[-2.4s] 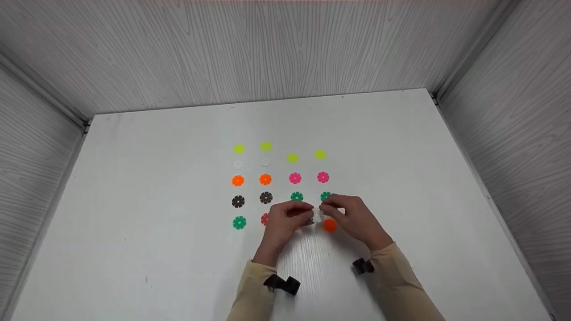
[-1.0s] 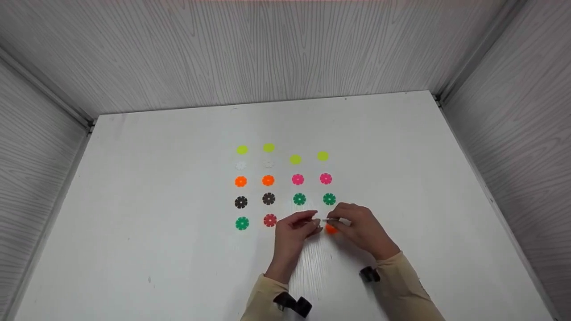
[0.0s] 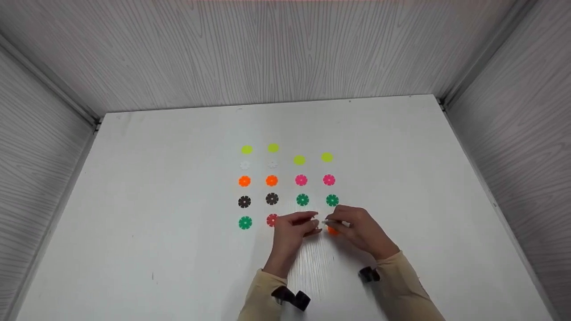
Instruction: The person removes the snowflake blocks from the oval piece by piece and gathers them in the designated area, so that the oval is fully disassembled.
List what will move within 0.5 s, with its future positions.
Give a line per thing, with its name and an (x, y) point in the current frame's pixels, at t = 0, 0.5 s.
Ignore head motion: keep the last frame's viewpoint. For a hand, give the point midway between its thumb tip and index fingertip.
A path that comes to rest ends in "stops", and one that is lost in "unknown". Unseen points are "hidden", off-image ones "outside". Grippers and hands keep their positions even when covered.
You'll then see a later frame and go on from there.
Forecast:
white snowflake block: (319, 221) (308, 214)
left hand: (314, 212) (304, 205)

